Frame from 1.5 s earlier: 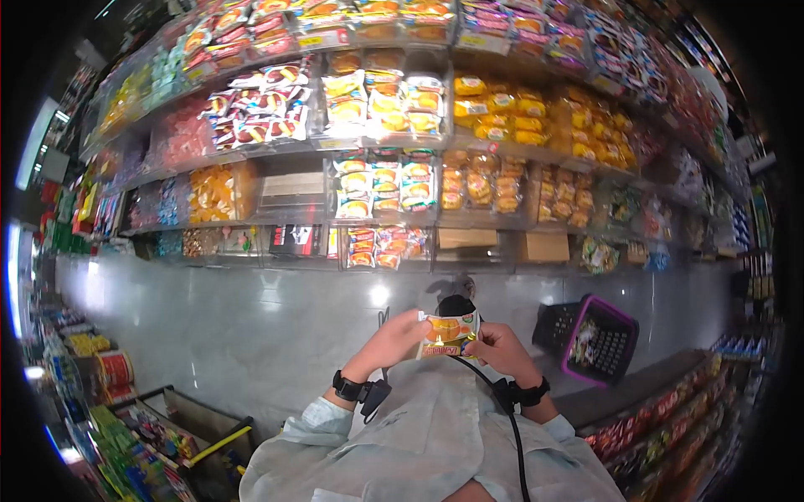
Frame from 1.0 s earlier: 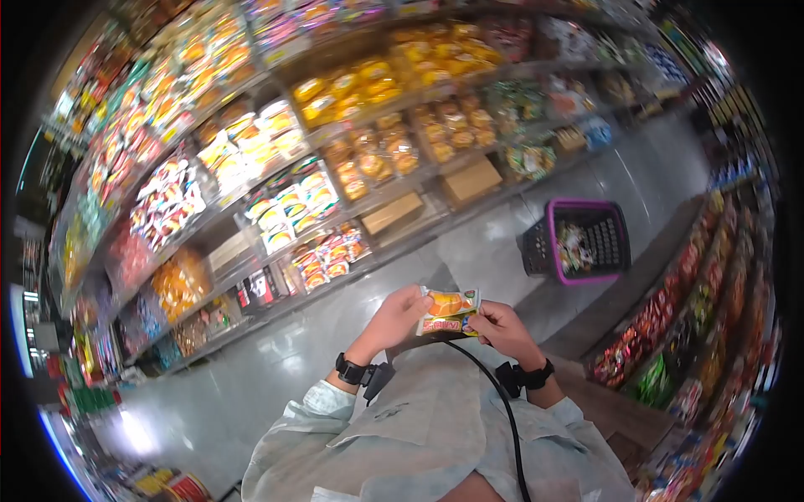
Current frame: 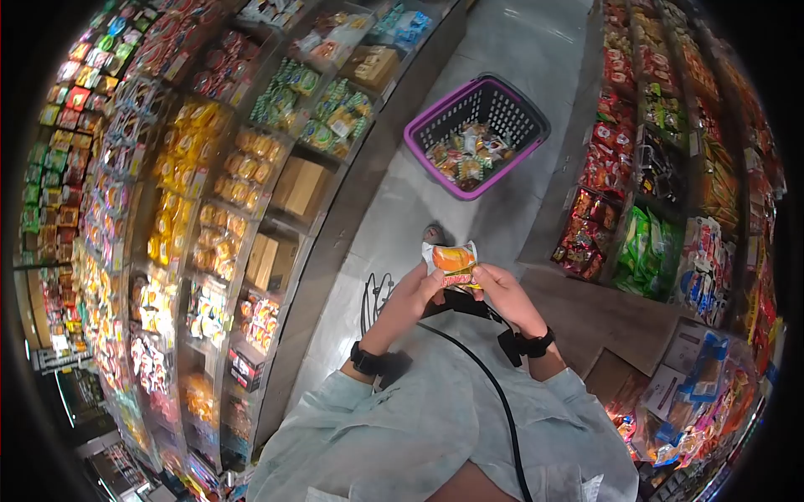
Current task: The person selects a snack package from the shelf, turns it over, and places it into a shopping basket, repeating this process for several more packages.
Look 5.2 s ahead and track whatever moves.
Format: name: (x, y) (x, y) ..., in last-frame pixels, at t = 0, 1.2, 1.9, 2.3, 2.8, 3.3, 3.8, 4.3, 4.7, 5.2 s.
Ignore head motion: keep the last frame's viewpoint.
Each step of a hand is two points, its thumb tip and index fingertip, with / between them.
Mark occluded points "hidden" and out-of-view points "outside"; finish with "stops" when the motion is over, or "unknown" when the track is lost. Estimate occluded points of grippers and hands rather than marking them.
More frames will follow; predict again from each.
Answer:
left hand: (443, 273)/(453, 272) (468, 81)/(471, 87) (464, 114)/(459, 113) (409, 191)/(407, 185) (342, 309)/(341, 305) (320, 337)/(320, 335) (238, 324)/(241, 322) (210, 314)/(214, 313) (156, 327)/(158, 326) (151, 324)/(144, 330)
right hand: (475, 268)/(471, 288) (502, 85)/(496, 87) (494, 89)/(489, 93) (459, 153)/(455, 156) (384, 252)/(382, 251) (318, 284)/(320, 285) (243, 280)/(248, 280) (224, 268)/(228, 269) (162, 310)/(160, 307) (151, 320)/(144, 306)

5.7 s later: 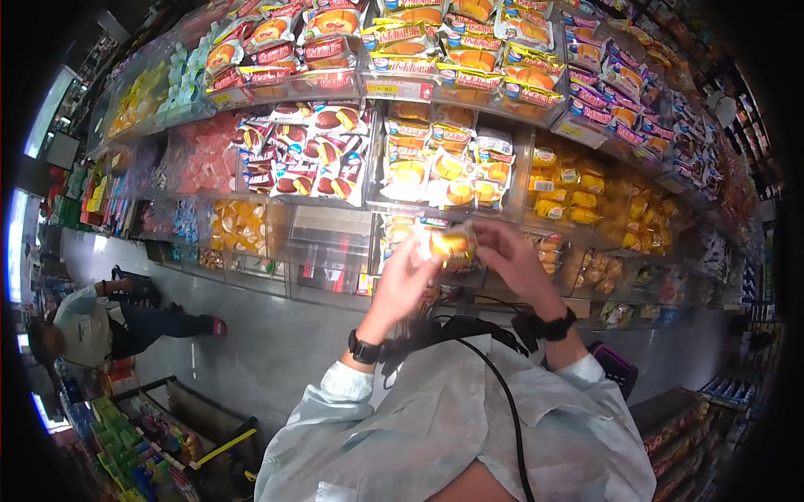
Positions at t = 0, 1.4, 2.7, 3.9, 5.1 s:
white and yellow cake packet: (447, 243) (572, 360) (642, 380) hidden hidden
left hand: (438, 257)/(437, 237) (580, 359)/(574, 353) (653, 385)/(652, 373) (588, 341)/(582, 343) (625, 273)/(621, 274)
right hand: (479, 251)/(474, 227) (592, 375)/(592, 368) (652, 392)/(656, 393) (626, 344)/(624, 338) (643, 288)/(640, 283)

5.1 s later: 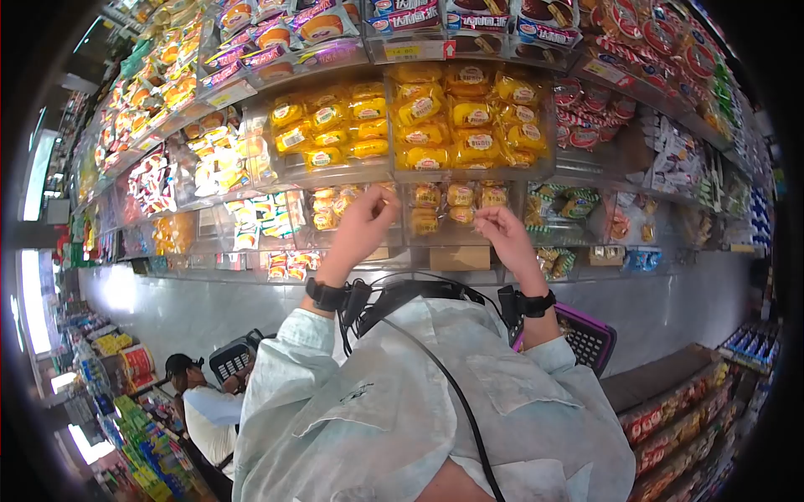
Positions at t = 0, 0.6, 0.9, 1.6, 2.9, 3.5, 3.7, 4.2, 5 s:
small golden cake in clear wrapper: (346, 206) (346, 206) (346, 206) (350, 214) (384, 278) (441, 362) (450, 370) (476, 359) (533, 354)
left hand: (393, 205)/(392, 208) (366, 265)/(367, 269) (345, 246)/(349, 247) (346, 224)/(338, 207) (365, 272)/(371, 263) (423, 368)/(424, 351) (435, 372)/(438, 356) (464, 368)/(461, 350) (520, 357)/(522, 340)
right hand: (480, 222)/(477, 215) (460, 285)/(458, 281) (456, 264)/(456, 259) (376, 271)/(379, 266) (390, 295)/(401, 295) (448, 378)/(458, 377) (454, 385)/(461, 384) (490, 370)/(492, 367) (538, 370)/(542, 366)

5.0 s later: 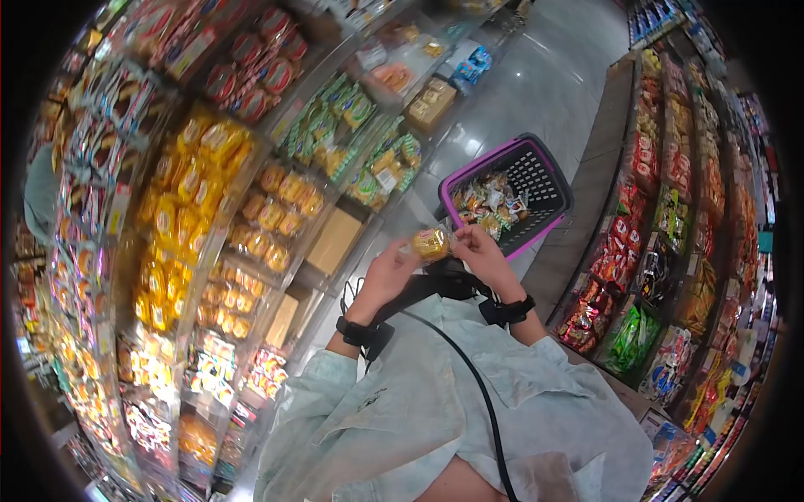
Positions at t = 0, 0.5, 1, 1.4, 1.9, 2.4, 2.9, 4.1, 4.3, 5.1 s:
small golden cake in clear wrapper: (270, 216) (270, 216) (270, 216) (270, 216) (270, 216) (270, 216) (270, 221) (302, 258) (305, 250) (528, 182)
left hand: (417, 260)/(408, 246) (520, 211)/(515, 188) (396, 226)/(386, 220) (312, 278)/(310, 274) (282, 295)/(282, 292) (261, 242)/(254, 233) (264, 228)/(255, 224) (274, 258)/(281, 254) (275, 252)/(276, 242) (514, 193)/(509, 184)
right hand: (452, 248)/(455, 240) (550, 187)/(554, 185) (466, 175)/(463, 174) (379, 237)/(378, 233) (337, 285)/(337, 277) (315, 257)/(316, 249) (276, 227)/(269, 201) (298, 251)/(301, 238) (307, 239)/(309, 225) (528, 178)/(534, 167)

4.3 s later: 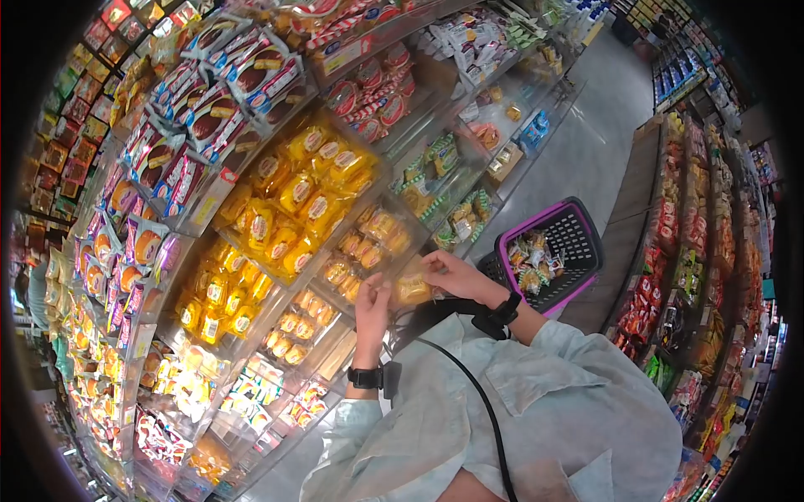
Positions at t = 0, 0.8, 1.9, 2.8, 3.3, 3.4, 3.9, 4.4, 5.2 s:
small golden cake in clear wrapper: (410, 287) (587, 247) hidden hidden hidden hidden hidden hidden hidden
small golden cake in clear wrapper: (396, 240) (396, 240) (396, 240) (396, 240) (388, 239) (389, 239) (386, 267) (405, 305) (483, 263)
left hand: (386, 285)/(381, 275) (588, 256)/(582, 247) (371, 327)/(375, 324) (341, 307)/(345, 303) (376, 237)/(380, 236) (379, 235)/(383, 236) (364, 275)/(373, 276) (382, 323)/(387, 311) (478, 279)/(472, 272)
right hand: (425, 277)/(422, 264) (597, 244)/(601, 234) (494, 249)/(490, 249) (402, 247)/(399, 234) (388, 238)/(384, 215) (389, 237)/(384, 214) (398, 251)/(393, 250) (412, 295)/(411, 297) (512, 262)/(503, 260)

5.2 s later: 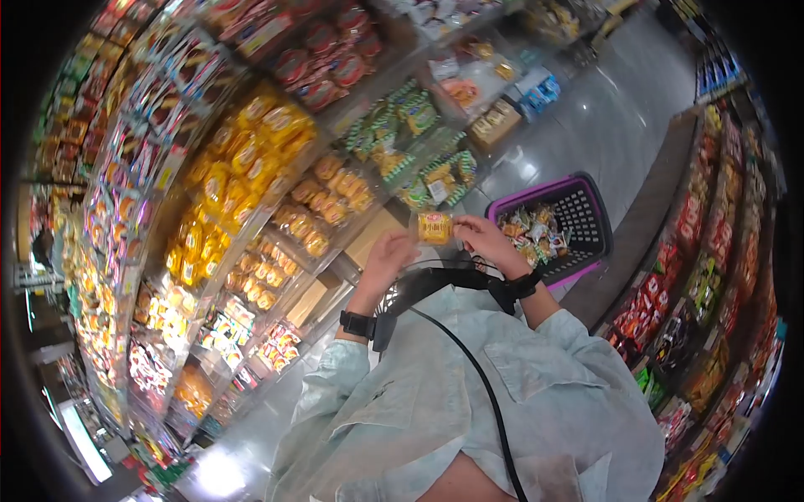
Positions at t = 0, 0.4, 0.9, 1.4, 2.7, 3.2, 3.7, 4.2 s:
small golden cake in clear wrapper: (435, 227) (526, 223) hidden hidden hidden hidden hidden hidden
green striped snack packet: (388, 159) (388, 159) (388, 159) (388, 159) (388, 159) (388, 159) (389, 158) (397, 140)
left hand: (408, 243)/(409, 236) (530, 240)/(526, 226) (556, 247)/(554, 244) (461, 265)/(458, 256) (380, 248)/(385, 246) (389, 154)/(382, 146) (402, 163)/(393, 159) (390, 132)/(376, 150)
right hand: (456, 229)/(451, 227) (553, 233)/(555, 221) (587, 247)/(584, 243) (513, 228)/(508, 228) (405, 198)/(406, 199) (394, 148)/(391, 150) (398, 156)/(398, 161) (409, 126)/(406, 131)

